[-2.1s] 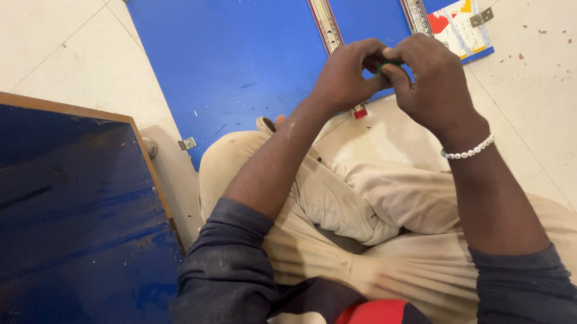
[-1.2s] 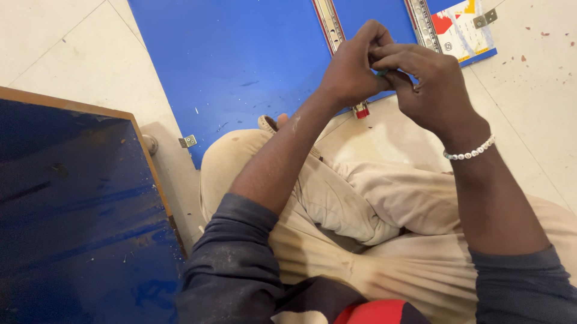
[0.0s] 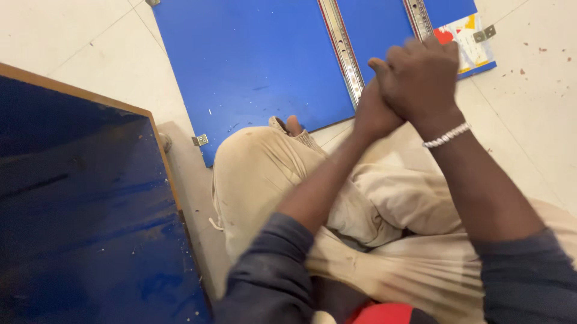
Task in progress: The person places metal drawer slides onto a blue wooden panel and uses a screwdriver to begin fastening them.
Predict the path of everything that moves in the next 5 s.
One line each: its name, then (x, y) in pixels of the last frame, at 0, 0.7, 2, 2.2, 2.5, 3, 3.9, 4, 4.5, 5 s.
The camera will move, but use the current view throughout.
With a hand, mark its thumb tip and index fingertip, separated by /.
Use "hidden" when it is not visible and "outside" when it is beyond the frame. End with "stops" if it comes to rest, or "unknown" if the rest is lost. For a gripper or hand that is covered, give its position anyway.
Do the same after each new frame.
left hand: (417, 101)/(405, 76) (405, 95)/(387, 84) (411, 102)/(401, 80) (408, 106)/(403, 82) (393, 86)/(395, 74) (388, 95)/(384, 83) (400, 102)/(398, 85) (400, 102)/(397, 85) (400, 100)/(387, 76) (394, 98)/(384, 78)
right hand: (371, 64)/(398, 69) (358, 69)/(379, 40) (343, 74)/(365, 61) (344, 63)/(363, 59) (341, 62)/(362, 59) (339, 60)/(366, 53) (329, 59)/(357, 47) (332, 59)/(359, 46) (324, 65)/(352, 46) (330, 56)/(358, 42)

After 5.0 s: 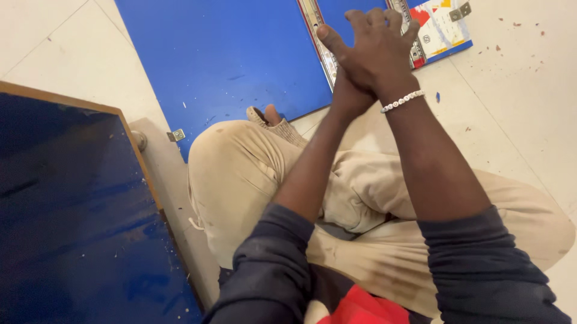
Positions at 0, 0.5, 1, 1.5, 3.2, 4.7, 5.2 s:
left hand: (388, 78)/(378, 56) (376, 64)/(371, 43) (379, 74)/(378, 61) (385, 64)/(374, 46) (358, 59)/(369, 48) (402, 61)/(395, 45) (403, 52)/(397, 39)
right hand: (322, 35)/(351, 18) (312, 40)/(338, 15) (324, 26)/(355, 5) (323, 29)/(354, 17) unknown

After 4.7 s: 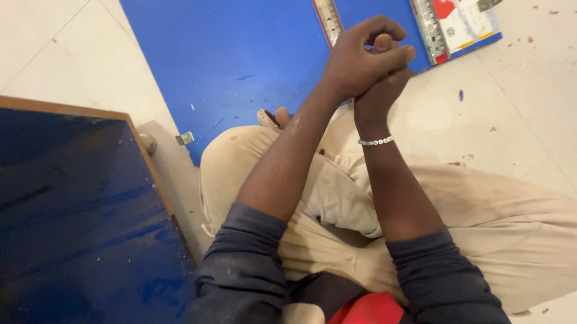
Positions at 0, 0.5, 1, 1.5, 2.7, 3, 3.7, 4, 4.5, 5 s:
green-handled screwdriver: hidden hidden hidden hidden (368, 75) (368, 71) (364, 77) (368, 66) (373, 85) hidden
left hand: (405, 54)/(398, 37) (406, 45)/(401, 31) (414, 39)/(401, 28) (420, 44)/(406, 36) (374, 69)/(389, 30) (377, 78)/(380, 62) (376, 88)/(380, 59) (378, 75)/(366, 44) (363, 69)/(370, 33) (378, 13)/(383, 15)
right hand: (389, 48)/(373, 55) (383, 36)/(372, 51) (391, 41)/(373, 48) (388, 43)/(377, 42) (389, 33)/(397, 24) (379, 40)/(390, 33) (374, 74)/(369, 69) (360, 75)/(366, 59) (406, 47)/(386, 71) (371, 49)/(357, 58)

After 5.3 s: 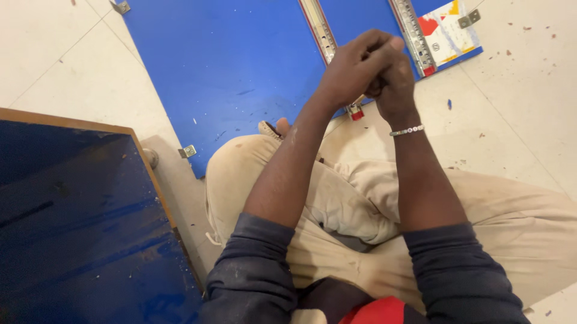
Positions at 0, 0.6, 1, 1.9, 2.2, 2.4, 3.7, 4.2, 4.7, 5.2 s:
left hand: (394, 45)/(392, 45) (410, 64)/(398, 47) (412, 61)/(400, 47) (411, 62)/(395, 47) (406, 51)/(395, 34) (413, 59)/(401, 29) (401, 80)/(398, 47) (401, 70)/(378, 57) (392, 73)/(406, 51) (399, 74)/(370, 60)
right hand: (381, 53)/(370, 72) (387, 50)/(374, 64) (391, 58)/(376, 55) (398, 59)/(376, 54) (403, 46)/(384, 52) (397, 49)/(381, 58) (385, 80)/(385, 67) (372, 84)/(379, 70) (376, 78)/(383, 67) (378, 73)/(384, 62)

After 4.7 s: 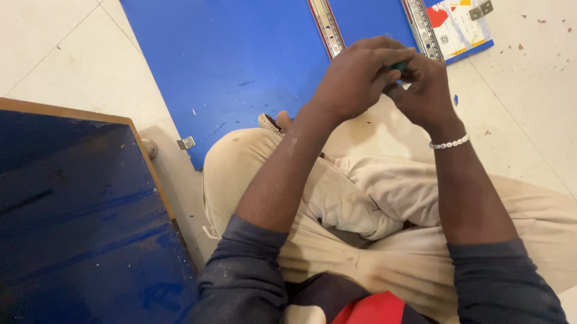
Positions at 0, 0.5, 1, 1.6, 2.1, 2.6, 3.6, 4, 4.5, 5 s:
green-handled screwdriver: (397, 67) (387, 69) (388, 66) (394, 59) (389, 62) (394, 65) (388, 72) (386, 74) (386, 77) (386, 80)
left hand: (399, 76)/(413, 53) (406, 76)/(377, 62) (400, 77)/(388, 55) (400, 70)/(403, 46) (413, 68)/(404, 45) (410, 72)/(414, 45) (407, 72)/(400, 77) (408, 81)/(399, 62) (407, 90)/(404, 66) (382, 91)/(380, 72)
right hand: (383, 80)/(390, 69) (384, 75)/(391, 64) (379, 84)/(383, 66) (385, 76)/(392, 59) (389, 73)/(391, 67) (383, 69)/(403, 57) (362, 82)/(403, 60) (409, 59)/(402, 38) (373, 38)/(377, 40) (416, 35)/(402, 47)

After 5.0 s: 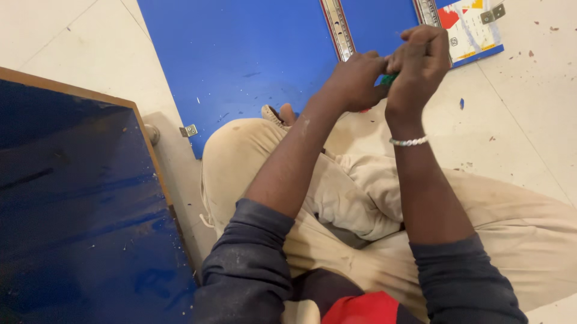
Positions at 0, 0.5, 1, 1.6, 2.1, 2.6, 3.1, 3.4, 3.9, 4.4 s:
green-handled screwdriver: (388, 80) (387, 71) (388, 73) (406, 67) (410, 63) (430, 52) (425, 58) (426, 56) (435, 59) (201, 283)
left hand: (384, 91)/(382, 71) (398, 74)/(398, 63) (398, 80)/(401, 58) (369, 89)/(372, 82) (356, 91)/(358, 89) (350, 94)/(355, 92) (359, 94)/(360, 94) (360, 93)/(361, 91) (352, 72)/(354, 63) (154, 160)/(137, 155)
right hand: (419, 34)/(405, 47) (400, 30)/(414, 38) (412, 68)/(393, 67) (414, 65)/(416, 51) (425, 61)/(430, 46) (460, 49)/(466, 37) (444, 50)/(460, 35) (451, 50)/(467, 33) (459, 45)/(481, 31) (231, 283)/(239, 278)

